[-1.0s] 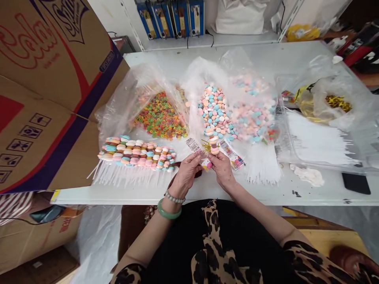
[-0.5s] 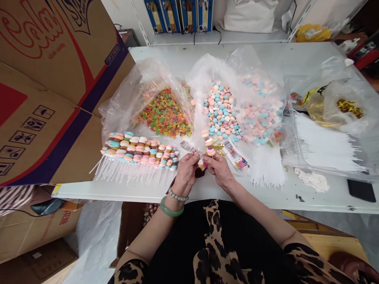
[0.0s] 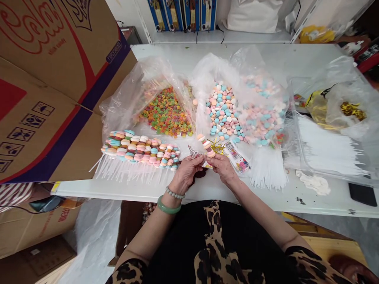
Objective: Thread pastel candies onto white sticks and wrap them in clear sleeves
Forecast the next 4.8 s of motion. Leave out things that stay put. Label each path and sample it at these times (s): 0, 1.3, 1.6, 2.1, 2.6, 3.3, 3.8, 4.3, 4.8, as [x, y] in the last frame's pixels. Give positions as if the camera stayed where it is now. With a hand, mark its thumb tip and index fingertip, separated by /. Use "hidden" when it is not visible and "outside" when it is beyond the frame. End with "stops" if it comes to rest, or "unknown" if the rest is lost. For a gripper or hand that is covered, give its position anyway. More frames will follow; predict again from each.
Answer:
pastel candy skewer: [206, 145] [211, 139] [212, 141] [210, 144] [211, 139] [211, 148] [198, 157] [199, 159] [196, 161]
clear printed candy sleeve: [198, 157] [200, 159] [200, 162] [195, 155] [192, 153] [179, 150] [174, 149] stops
left hand: [205, 156]/[204, 158] [190, 147]/[194, 150] [201, 154]/[198, 158] [196, 150]/[197, 150] [195, 150]/[199, 152] [179, 146]/[181, 147] [174, 146]/[176, 146] [180, 149]/[180, 149] [181, 149]/[181, 146]
right hand: [205, 158]/[206, 160] [210, 157]/[212, 156] [212, 154]/[213, 157] [213, 151]/[213, 155] [209, 155]/[214, 156] [218, 158]/[218, 162] [211, 165]/[207, 167] [212, 166]/[210, 169] [208, 169]/[208, 172]

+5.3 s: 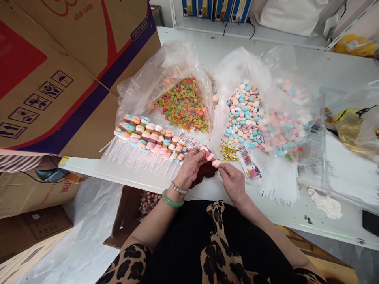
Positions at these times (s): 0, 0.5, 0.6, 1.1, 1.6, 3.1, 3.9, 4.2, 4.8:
pastel candy skewer: [210, 157] [211, 158] [211, 159] [209, 158] [207, 156] [207, 155] [205, 154] [205, 153] [202, 151]
right hand: [221, 169]/[217, 170] [220, 170]/[223, 171] [220, 170]/[223, 171] [217, 168]/[219, 170] [218, 165]/[213, 166] [216, 163]/[214, 166] [214, 163]/[212, 166] [211, 164]/[213, 167] [209, 162]/[213, 170]

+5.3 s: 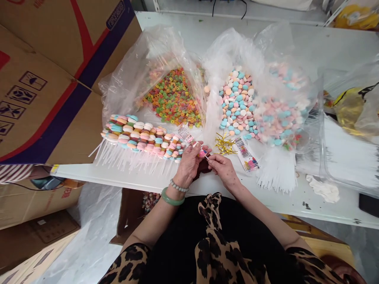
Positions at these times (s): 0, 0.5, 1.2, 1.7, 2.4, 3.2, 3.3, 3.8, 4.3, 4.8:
pastel candy skewer: [195, 146] [199, 141] [191, 147] [192, 156] [197, 153] [196, 144] [194, 143] [201, 142] [199, 142] [205, 141]
clear printed candy sleeve: [189, 140] [196, 136] [188, 144] [189, 153] [196, 150] [198, 142] [196, 141] [202, 139] [200, 140] [206, 140]
gold twist tie: hidden hidden hidden hidden hidden hidden hidden hidden [221, 139] [202, 152]
left hand: [201, 143]/[201, 143] [208, 149]/[206, 149] [200, 148]/[204, 152] [204, 161]/[205, 167] [209, 164]/[209, 166] [193, 149]/[191, 156] [192, 150]/[190, 157] [201, 150]/[198, 155] [197, 148]/[194, 154] [202, 152]/[201, 156]
right hand: [209, 161]/[209, 164] [208, 156]/[208, 159] [208, 166]/[202, 166] [201, 164]/[206, 177] [208, 162]/[208, 165] [221, 135]/[217, 137] [222, 133]/[218, 134] [232, 135]/[228, 137] [226, 126]/[225, 127] [204, 155]/[201, 159]

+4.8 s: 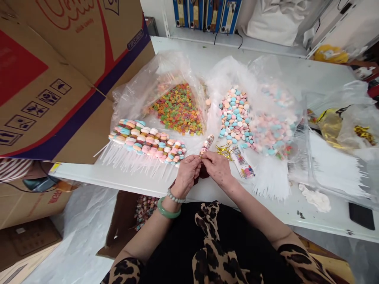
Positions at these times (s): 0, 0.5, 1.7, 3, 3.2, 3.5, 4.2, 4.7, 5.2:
pastel candy skewer: [205, 147] [206, 149] [183, 169] hidden hidden hidden hidden hidden hidden
clear printed candy sleeve: [206, 145] [207, 148] [183, 169] hidden hidden hidden hidden hidden hidden
clear printed candy sleeve: [241, 162] [241, 162] [241, 162] [241, 162] [241, 162] [237, 155] [240, 161] [207, 172] [178, 159]
left hand: [203, 156]/[201, 160] [201, 157]/[196, 168] [194, 178]/[186, 186] [173, 203]/[174, 205] [151, 214]/[148, 219] [176, 199]/[174, 203] [226, 176]/[225, 173] [213, 167]/[212, 169] [177, 154]/[181, 161]
right hand: [204, 159]/[201, 163] [200, 162]/[203, 161] [192, 176]/[194, 180] [177, 193]/[171, 194] [193, 178]/[187, 180] [236, 162]/[233, 162] [247, 166]/[244, 164] [211, 170]/[215, 175] [199, 174]/[197, 171]

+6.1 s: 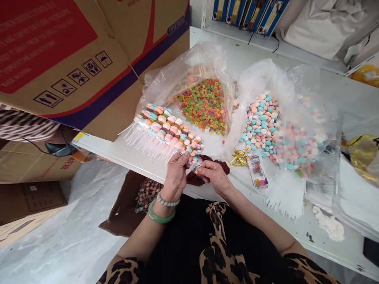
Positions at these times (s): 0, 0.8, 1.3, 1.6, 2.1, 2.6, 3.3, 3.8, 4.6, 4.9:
clear printed candy sleeve: [192, 163] [156, 165] [167, 159] [173, 152] [182, 149] [178, 147] [178, 148] [176, 149] [180, 149] [181, 148]
pastel candy skewer with blue end: hidden [184, 146] [208, 143] [214, 156] [210, 161] [206, 162] [206, 161] [209, 161] [208, 161] [205, 163]
left hand: [190, 152]/[186, 160] [164, 164]/[166, 167] [176, 151]/[178, 157] [177, 146]/[176, 153] [180, 143]/[181, 147] [176, 143]/[178, 145] [180, 144]/[183, 148] [183, 147]/[183, 152] [182, 146]/[182, 150] [183, 146]/[183, 148]
right hand: [198, 169]/[201, 173] [187, 162]/[183, 163] [216, 162]/[216, 158] [229, 172]/[226, 171] [227, 176]/[222, 175] [223, 175]/[218, 173] [222, 176]/[218, 173] [225, 174]/[222, 171] [224, 175]/[220, 172] [222, 176]/[217, 173]

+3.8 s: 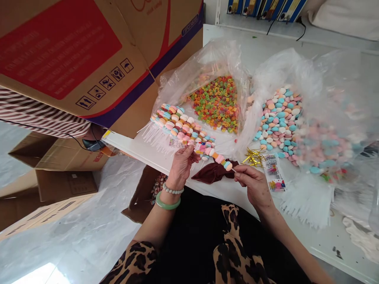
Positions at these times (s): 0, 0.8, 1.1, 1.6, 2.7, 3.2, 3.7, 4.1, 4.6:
clear printed candy sleeve: [188, 146] [191, 147] [192, 145] [194, 148] [192, 145] [194, 145] [193, 146] [201, 148] [214, 152]
pastel candy skewer with blue end: [220, 159] [219, 159] [216, 161] [216, 161] [217, 161] [219, 158] [218, 161] [224, 140] [231, 139]
left hand: [194, 144]/[194, 150] [193, 143]/[194, 148] [194, 144]/[194, 146] [199, 148]/[198, 149] [193, 144]/[195, 143] [196, 142]/[197, 143] [196, 142]/[196, 142] [206, 147]/[204, 147] [220, 153]/[219, 155]
right hand: [237, 174]/[233, 170] [235, 174]/[231, 171] [233, 175]/[228, 172] [231, 175]/[229, 171] [233, 176]/[230, 173] [233, 174]/[230, 170] [235, 175]/[232, 172] [229, 160]/[230, 162] [230, 160]/[233, 161]

